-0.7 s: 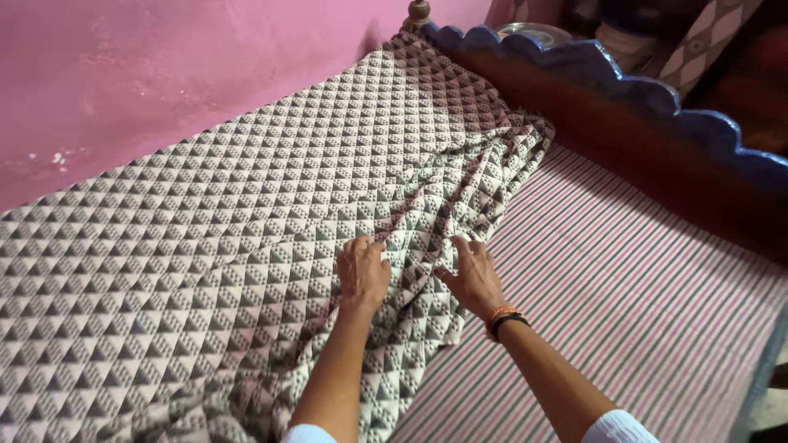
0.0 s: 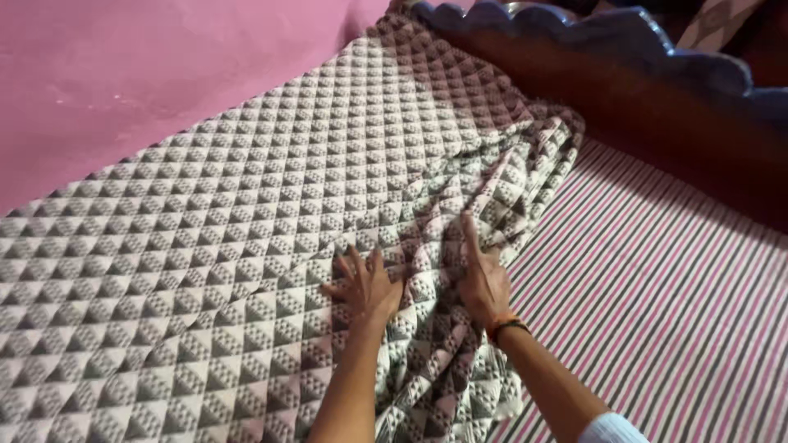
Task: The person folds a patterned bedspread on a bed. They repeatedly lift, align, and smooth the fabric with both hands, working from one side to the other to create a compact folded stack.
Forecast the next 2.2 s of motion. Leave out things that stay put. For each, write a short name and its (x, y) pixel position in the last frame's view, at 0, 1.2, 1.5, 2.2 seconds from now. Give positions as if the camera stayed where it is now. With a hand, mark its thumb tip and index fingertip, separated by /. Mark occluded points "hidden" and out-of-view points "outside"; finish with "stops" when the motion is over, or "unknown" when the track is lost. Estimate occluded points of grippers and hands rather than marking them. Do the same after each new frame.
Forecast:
triangle-patterned bedspread: (314, 240) (332, 238) (309, 231) (316, 227)
left hand: (407, 272)/(375, 248) (378, 247)/(350, 239) (342, 226)/(314, 223) (364, 182)/(340, 163)
right hand: (476, 269)/(476, 219) (474, 244)/(462, 207) (482, 207)/(464, 171) (503, 160)/(505, 121)

